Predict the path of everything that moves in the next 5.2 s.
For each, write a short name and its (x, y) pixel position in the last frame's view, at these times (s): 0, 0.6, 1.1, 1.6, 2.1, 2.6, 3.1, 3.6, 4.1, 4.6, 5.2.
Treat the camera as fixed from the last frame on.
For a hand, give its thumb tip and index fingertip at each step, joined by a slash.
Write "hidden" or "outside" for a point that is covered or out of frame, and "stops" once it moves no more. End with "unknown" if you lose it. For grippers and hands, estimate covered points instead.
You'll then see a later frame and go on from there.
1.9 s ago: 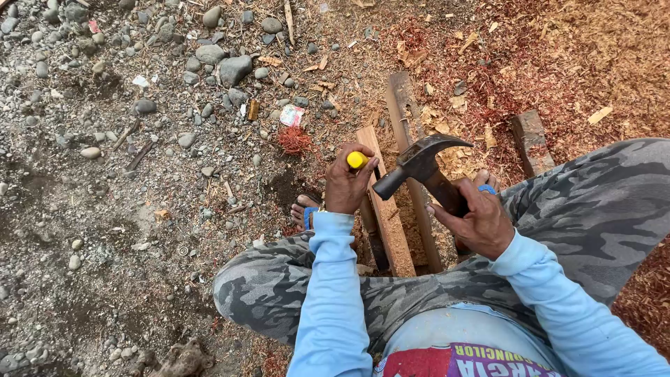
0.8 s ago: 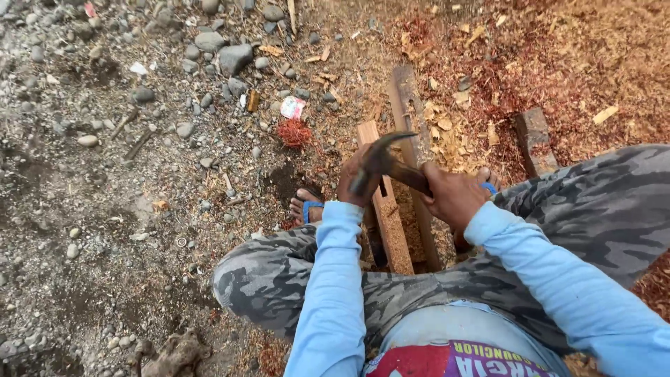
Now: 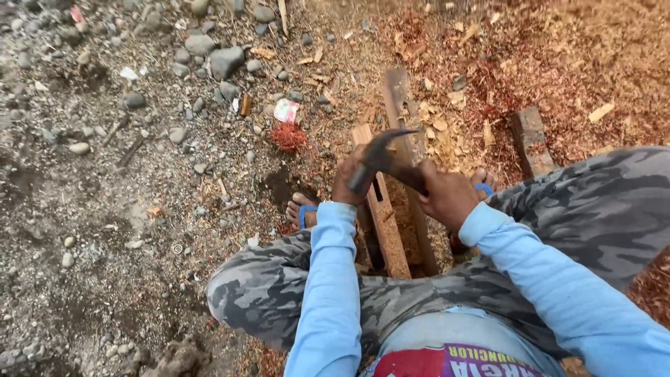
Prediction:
claw hammer with dark wooden handle: (398, 170) (390, 177) (443, 178) (438, 180) (408, 178) (402, 178) (397, 179) (421, 172) (395, 174) (408, 176) (397, 174)
left hand: (381, 160)/(380, 149) (380, 164)/(381, 156) (410, 188)/(403, 183) (391, 149)/(379, 158) (394, 159)/(387, 160) (396, 159)/(392, 157) (389, 166)/(385, 164) (384, 156)/(375, 160) (382, 169)/(372, 176) (366, 209)/(357, 210) (361, 198)/(356, 204)
right hand: (417, 193)/(424, 170) (416, 198)/(417, 171) (444, 200)/(452, 186) (442, 203)/(451, 191) (424, 198)/(428, 175) (429, 203)/(431, 182) (425, 202)/(426, 179) (436, 192)/(439, 176) (423, 199)/(424, 165) (424, 193)/(425, 168) (420, 200)/(424, 165)

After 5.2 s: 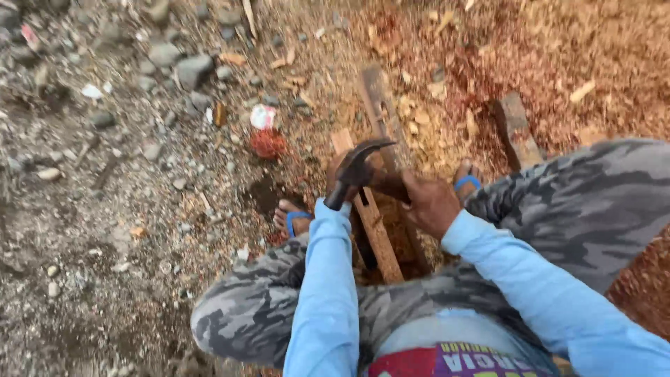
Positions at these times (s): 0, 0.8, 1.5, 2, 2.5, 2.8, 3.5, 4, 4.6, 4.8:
claw hammer with dark wooden handle: (377, 180) (407, 178) (376, 187) (386, 182) (399, 175) (407, 174) (405, 182) (388, 184) (382, 190) (387, 209)
yellow-handled chisel: (354, 169) (350, 172) (357, 182) (362, 188) (349, 168) (344, 165) (354, 162) (355, 168) (357, 175) (357, 178)
left hand: (349, 200)/(345, 206) (369, 164)/(362, 168) (348, 211)/(341, 208) (381, 187)/(373, 171) (372, 171)/(365, 175) (365, 157)/(359, 170) (373, 166)/(366, 161) (331, 194)/(326, 194) (330, 204)/(324, 206) (374, 174)/(372, 172)
right hand: (402, 204)/(403, 169) (411, 198)/(418, 179) (406, 215)/(402, 189) (405, 207)/(408, 181) (408, 200)/(413, 185) (415, 197)/(420, 178) (406, 202)/(410, 186) (406, 213)/(409, 182) (403, 216)/(407, 194) (394, 226)/(400, 197)

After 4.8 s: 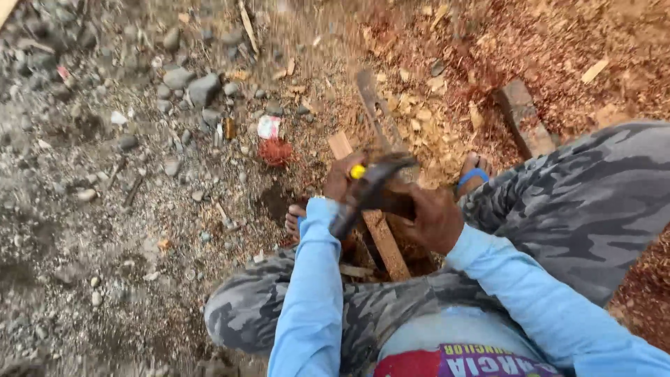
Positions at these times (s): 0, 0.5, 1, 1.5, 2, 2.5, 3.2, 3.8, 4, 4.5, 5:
claw hammer with dark wooden handle: (385, 199) (401, 177) (410, 196) (387, 181) (385, 184) (409, 176) (410, 186) (391, 179) stops
yellow-handled chisel: (358, 172) (372, 180) (358, 165) (356, 165) (354, 165) (354, 161) (352, 166) hidden hidden hidden hidden
left hand: (373, 166)/(373, 165) (376, 169)/(371, 172) (377, 158)/(366, 164) (376, 158)/(368, 158) (357, 161)/(360, 161) (368, 164)/(362, 158) (363, 177)/(363, 169) (370, 172)/(373, 162) (367, 169)/(371, 160) (366, 172)/(368, 161) (374, 173)/(370, 168)
right hand: (394, 216)/(397, 186) (412, 200)/(416, 182) (414, 205)/(417, 186) (409, 208)/(411, 187) (408, 213)/(408, 175) (413, 202)/(412, 185) (413, 205)/(418, 186) (409, 202)/(412, 182) (400, 207)/(405, 176) (408, 204)/(409, 182) (411, 210)/(412, 183)

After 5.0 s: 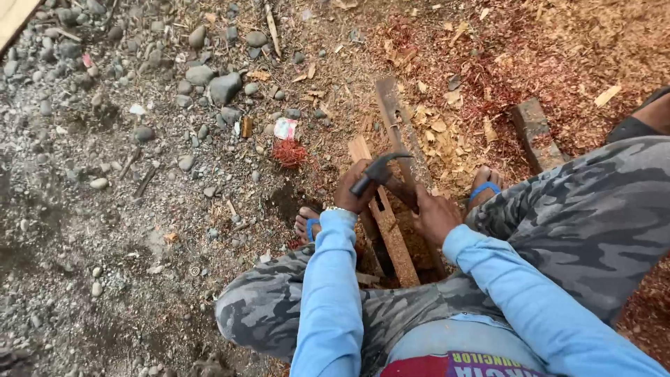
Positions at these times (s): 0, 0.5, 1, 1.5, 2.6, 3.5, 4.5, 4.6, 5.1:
claw hammer with dark wooden handle: (396, 186) (402, 182) (393, 186) (403, 180) (397, 183) (423, 184) (426, 175) (428, 173) (427, 166)
left hand: (381, 177)/(377, 172) (375, 176)/(375, 165) (372, 174)/(371, 166) (373, 179)/(374, 166) (372, 182)/(374, 171) (334, 163)/(351, 167) (319, 166)/(342, 170) (315, 162)/(336, 163) (341, 174)/(343, 168)
right hand: (415, 216)/(417, 189) (414, 205)/(417, 191) (407, 212)/(413, 182) (411, 203)/(413, 184) (411, 211)/(416, 189) (422, 202)/(425, 191) (414, 190)/(426, 187) (415, 189)/(425, 185) (413, 185)/(423, 182)

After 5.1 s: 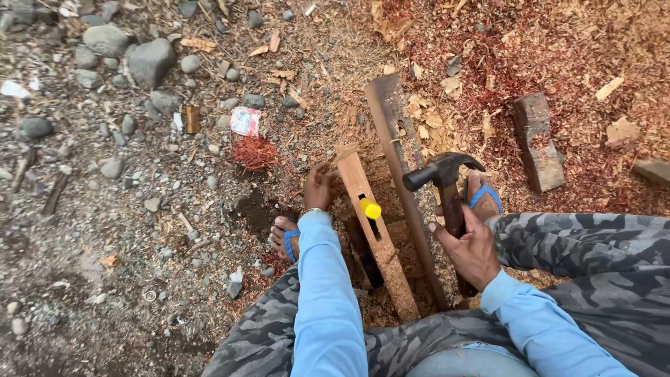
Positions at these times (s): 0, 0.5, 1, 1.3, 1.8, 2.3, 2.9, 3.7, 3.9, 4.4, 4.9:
claw hammer with dark wooden handle: (450, 199) (457, 212) (488, 218) (475, 205) (460, 204) (474, 214) (478, 213) (468, 219) (458, 211) (452, 213) (438, 199)
yellow-handled chisel: (370, 208) (366, 209) (315, 199) (328, 198) (299, 210) (348, 212) (355, 205) (357, 197) (352, 209) (261, 241) (315, 204)
left hand: (325, 172)/(327, 163) (376, 213)/(367, 200) (328, 199)/(317, 196) (338, 205)/(330, 201) (317, 206)/(292, 182) (364, 203)/(345, 188) (375, 211)/(366, 201) (370, 204)/(355, 190) (370, 206)/(359, 195) (277, 220)/(265, 206) (323, 196)/(315, 193)
right hand: (433, 226)/(442, 218) (436, 245)/(441, 226) (460, 249)/(469, 232) (452, 234)/(463, 231) (443, 231)/(446, 213) (457, 239)/(463, 212) (461, 243)/(467, 218) (453, 248)/(458, 220) (448, 244)/(456, 215) (449, 244)/(454, 214) (439, 231)/(445, 203)

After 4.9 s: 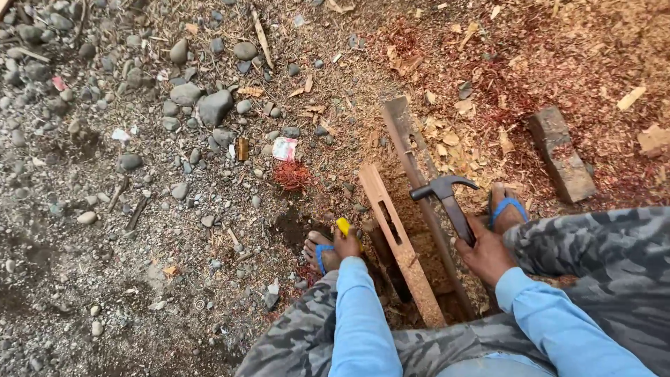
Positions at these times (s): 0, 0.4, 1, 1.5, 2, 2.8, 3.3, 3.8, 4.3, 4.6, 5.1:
claw hammer with dark wooden handle: (454, 213) (448, 208) (448, 208) (450, 212) (464, 221) (468, 262) (447, 278) (424, 259) (424, 264) (422, 268) (418, 255)
yellow-handled chisel: (344, 228) (354, 232) (358, 223) stops
wooden-handled chisel: hidden hidden hidden (342, 222) (344, 249) (376, 262) (380, 234) (396, 236) (392, 234) stops
left hand: (351, 221)/(344, 219) (360, 230)/(350, 227) (359, 218)/(358, 217) (355, 223)/(343, 220) (361, 240)/(348, 227) (414, 264)/(399, 252) (407, 242)/(396, 223) (413, 232)/(407, 216) (417, 235)/(407, 214) (414, 233)/(406, 212) (412, 232)/(401, 212)
right hand: (458, 242)/(462, 217) (452, 235)/(460, 206) (452, 235)/(460, 206) (456, 239)/(462, 218) (463, 251)/(471, 232) (469, 295)/(485, 276) (468, 308)/(472, 293) (461, 294)/(445, 251) (457, 298)/(446, 258) (456, 299)/(445, 262) (461, 290)/(440, 239)

